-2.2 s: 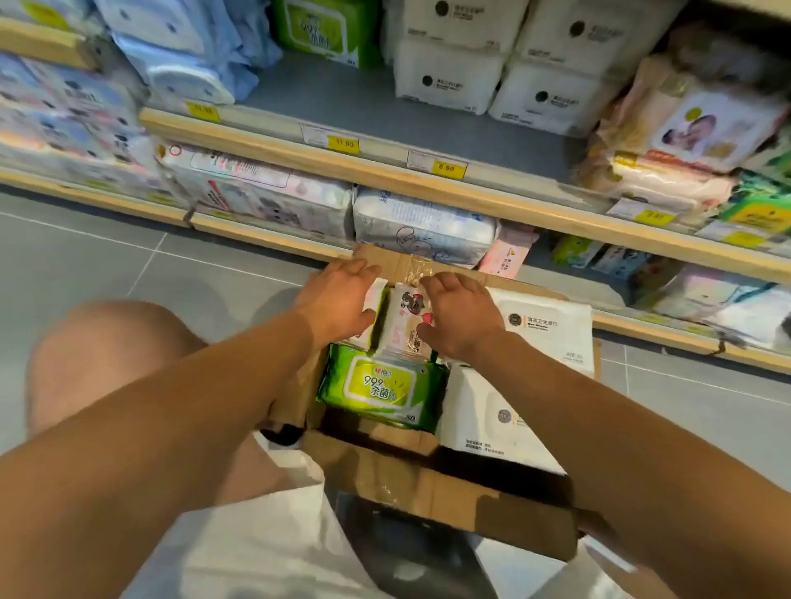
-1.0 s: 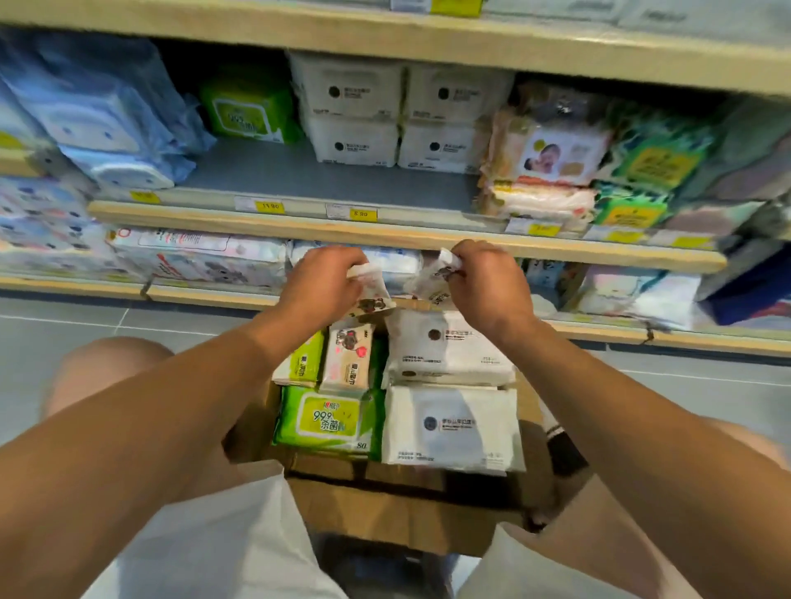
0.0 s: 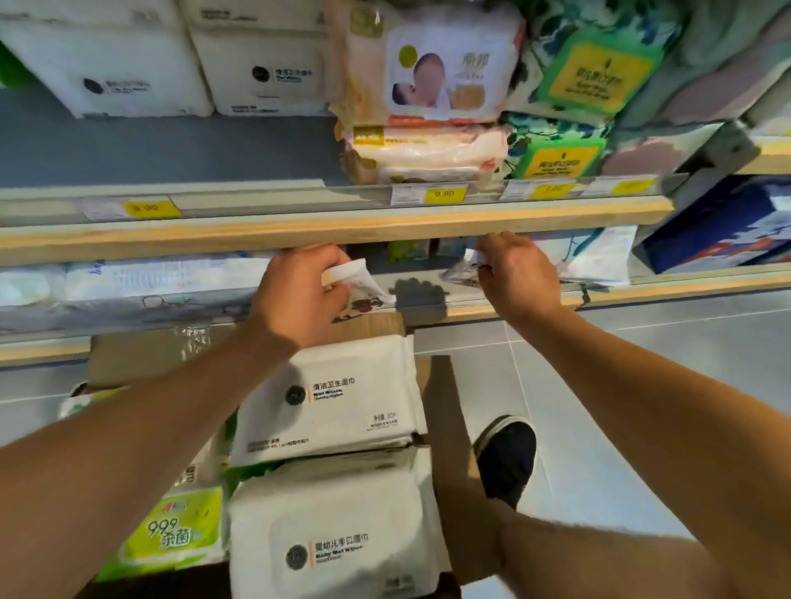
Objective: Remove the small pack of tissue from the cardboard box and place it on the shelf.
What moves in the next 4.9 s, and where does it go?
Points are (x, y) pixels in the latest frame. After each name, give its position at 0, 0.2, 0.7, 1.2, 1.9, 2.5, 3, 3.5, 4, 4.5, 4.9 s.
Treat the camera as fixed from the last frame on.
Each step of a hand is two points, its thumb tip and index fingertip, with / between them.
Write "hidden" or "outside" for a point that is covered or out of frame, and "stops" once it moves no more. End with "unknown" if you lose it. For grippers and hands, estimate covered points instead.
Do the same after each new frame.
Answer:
small pale pink cartoon tissue pack: (358, 290) (373, 284) (388, 283) (396, 288) (478, 285) (447, 253) (446, 252) (429, 251) stops
small pale pink cartoon tissue pack: (467, 268) (463, 270) (456, 268) (468, 246) (460, 244) stops
small lime green tissue pack: outside outside outside outside outside hidden hidden hidden hidden hidden (77, 455)
small pale pink cartoon tissue pack: (178, 444) (178, 444) (178, 444) (178, 444) (178, 444) (178, 444) (178, 444) (178, 444) (178, 444) (178, 444) (161, 439)
left hand: (345, 284)/(353, 270) (366, 283)/(368, 273) (372, 280)/(381, 269) (381, 285)/(390, 279) (458, 269)/(463, 260) (431, 258)/(429, 258) (444, 274)/(429, 259) (465, 301)/(458, 255) (285, 405)/(286, 315) (59, 476)/(73, 393) (92, 461)/(100, 383)
right hand: (485, 261)/(483, 247) (477, 267)/(475, 258) (473, 274)/(468, 260) (454, 291)/(463, 256) (479, 333)/(491, 277) (484, 319)/(485, 272) (479, 328)/(483, 278) (498, 327)/(511, 271) (363, 376)/(380, 285) (124, 458)/(118, 376) (170, 452)/(160, 371)

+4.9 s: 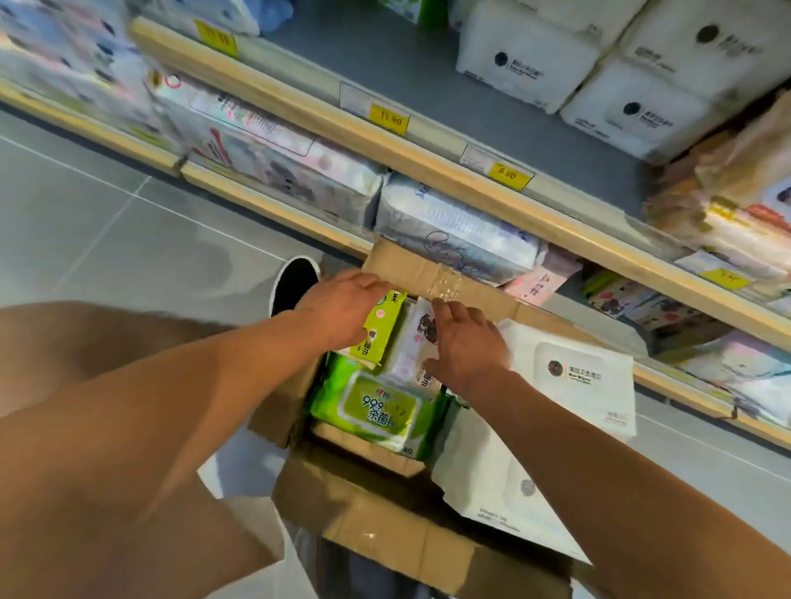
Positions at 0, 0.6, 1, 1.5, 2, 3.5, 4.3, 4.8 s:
small lime green tissue pack: (377, 326) (370, 328) (441, 284) (643, 330) (635, 336) (626, 327) (628, 322) (635, 310)
small pale pink cartoon tissue pack: (417, 345) (424, 352) (562, 320) (769, 380) (702, 361) (665, 320) stops
left hand: (363, 332)/(386, 280) (359, 311)/(379, 295) (442, 279)/(457, 268) (673, 331)/(693, 325) (658, 331)/(672, 329) (639, 323)/(652, 321) (636, 320)/(645, 314) (647, 317)/(640, 314)
right hand: (426, 358)/(438, 296) (448, 343)/(443, 332) (600, 327)/(592, 309) outside (728, 387)/(736, 375) (635, 356)/(661, 325) (629, 382)/(662, 341) (639, 383)/(683, 340)

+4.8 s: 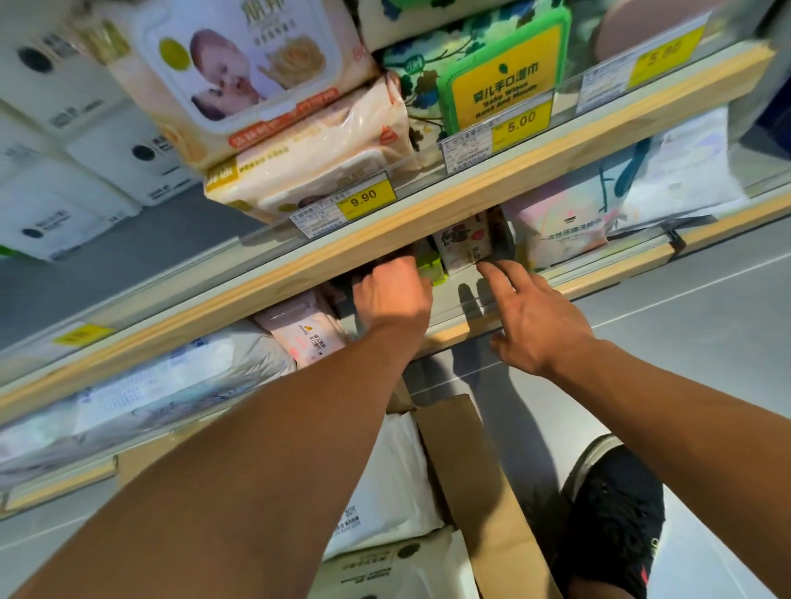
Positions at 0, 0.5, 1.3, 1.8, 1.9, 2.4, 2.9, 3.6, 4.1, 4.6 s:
small lime green tissue pack: (426, 262) (409, 259) stops
small beige cartoon tissue pack: outside outside outside outside outside (111, 588) outside outside (266, 397) (363, 332)
small light blue panda tissue pack: (202, 552) (202, 552) (202, 552) (202, 552) (202, 552) (186, 550) (147, 592) (136, 475) (472, 295) (470, 284)
left hand: (419, 272)/(413, 274) (450, 310)/(431, 259) outside/(60, 516) outside/(47, 546) outside/(66, 538) (121, 592)/(107, 525) outside outside (265, 371)/(261, 346) (354, 324)/(355, 306)
right hand: (491, 340)/(482, 254) (500, 338)/(491, 262) (135, 562)/(115, 441) outside/(87, 541) outside/(110, 538) (181, 570)/(144, 514) outside/(125, 579) (98, 486)/(72, 457) (506, 284)/(487, 260) (509, 283)/(490, 268)

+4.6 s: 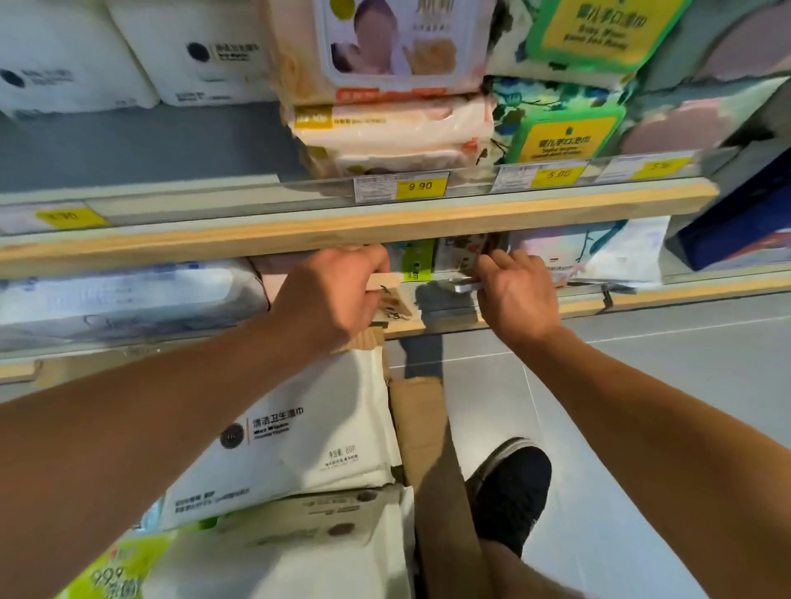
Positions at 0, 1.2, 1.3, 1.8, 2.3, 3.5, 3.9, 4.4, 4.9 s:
small beige cartoon tissue pack: (388, 300) (390, 305) (399, 305) (431, 276) (429, 265) hidden (418, 256) stops
small light blue panda tissue pack: (461, 287) (464, 252) stops
small lime green tissue pack: outside outside outside outside outside outside outside (55, 481) (23, 501)
small light blue panda tissue pack: (128, 492) (128, 492) (128, 492) (128, 492) (128, 492) (128, 492) (128, 492) (108, 481) (84, 505)
left hand: (377, 291)/(383, 276) (376, 299)/(384, 288) (384, 299)/(390, 285) (417, 278)/(430, 261) (419, 265)/(430, 263) (72, 490)/(88, 378) outside (35, 496)/(44, 410) outside/(14, 454)
right hand: (495, 296)/(486, 279) (460, 313)/(457, 250) (457, 315)/(458, 252) (471, 341)/(480, 264) (475, 342)/(485, 270) (207, 436)/(220, 321) (20, 517)/(24, 420) (103, 505)/(108, 418) (80, 495)/(90, 452)

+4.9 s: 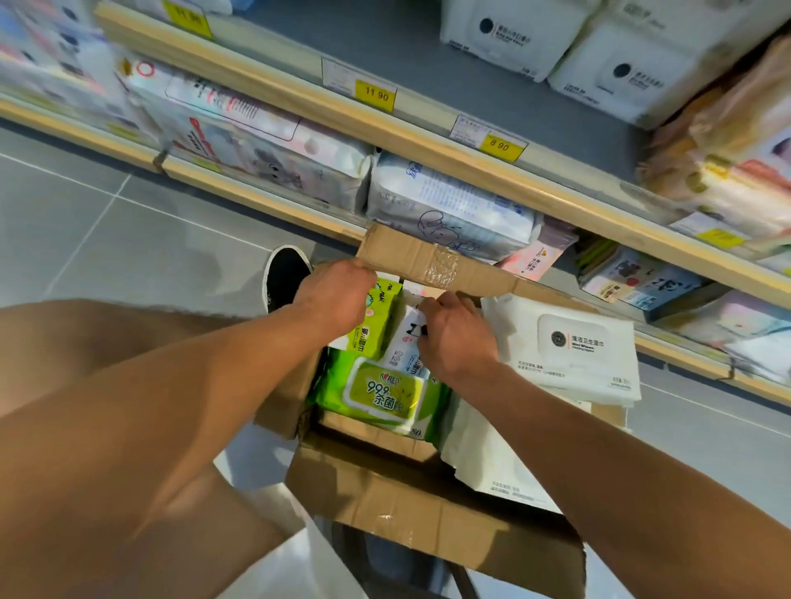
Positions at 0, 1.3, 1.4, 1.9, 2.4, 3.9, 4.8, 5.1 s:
small lime green tissue pack: (370, 316) (710, 306) (702, 310) (634, 295) (618, 303) (614, 293) (635, 290) (623, 287)
small light blue panda tissue pack: (410, 337) outside outside (679, 316) (651, 306) (661, 298) stops
left hand: (360, 300)/(367, 283) (725, 295)/(736, 288) (717, 303)/(728, 296) (648, 286)/(655, 285) (631, 296)/(645, 296) (638, 285)/(648, 280) (672, 322)/(680, 284) (699, 359)/(712, 313)
right hand: (427, 330)/(427, 306) outside outside (698, 318)/(700, 309) (671, 317)/(675, 306) (640, 350)/(659, 309) (672, 354)/(695, 314) (717, 367)/(746, 318)

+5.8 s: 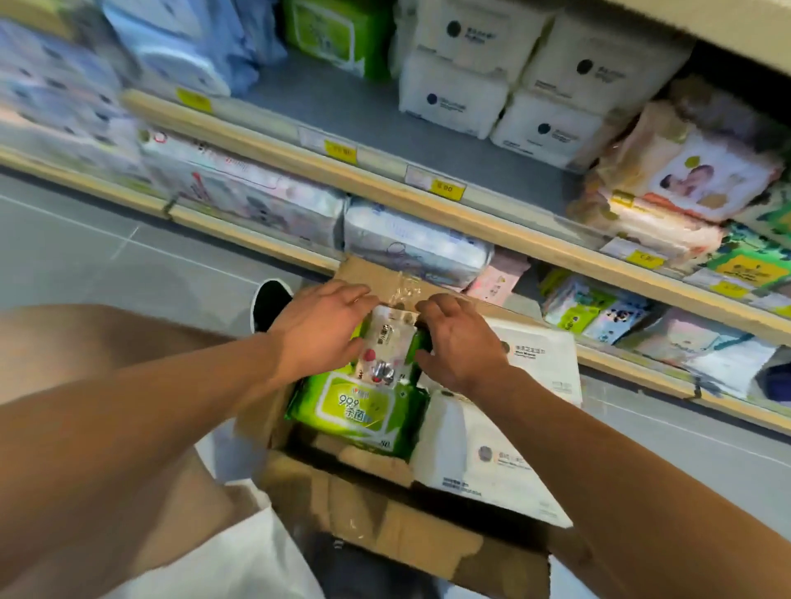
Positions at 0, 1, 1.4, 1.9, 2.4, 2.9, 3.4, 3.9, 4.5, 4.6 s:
small lime green tissue pack: (355, 343) (344, 330) (338, 331) (487, 277) (634, 313) (608, 314) (595, 318) (616, 324) (604, 323) (603, 323)
small pale pink cartoon tissue pack: (387, 347) (374, 340) (387, 347) (575, 300) (692, 331) (632, 326) (613, 326) (626, 325) stops
left hand: (365, 340)/(371, 301) (328, 331)/(332, 300) (323, 323)/(332, 312) (468, 269)/(475, 253) (623, 306)/(631, 287) (602, 310)/(599, 300) (586, 316)/(592, 308) (599, 319)/(606, 310) (589, 316)/(599, 309) (591, 314)/(597, 309)
right hand: (418, 350)/(418, 303) (388, 348)/(386, 314) (411, 339)/(404, 329) (603, 299)/(598, 294) (718, 335)/(713, 327) (648, 329)/(642, 323) (625, 338)/(624, 326) (606, 369)/(619, 327) (607, 371)/(624, 335) (607, 370)/(624, 333)

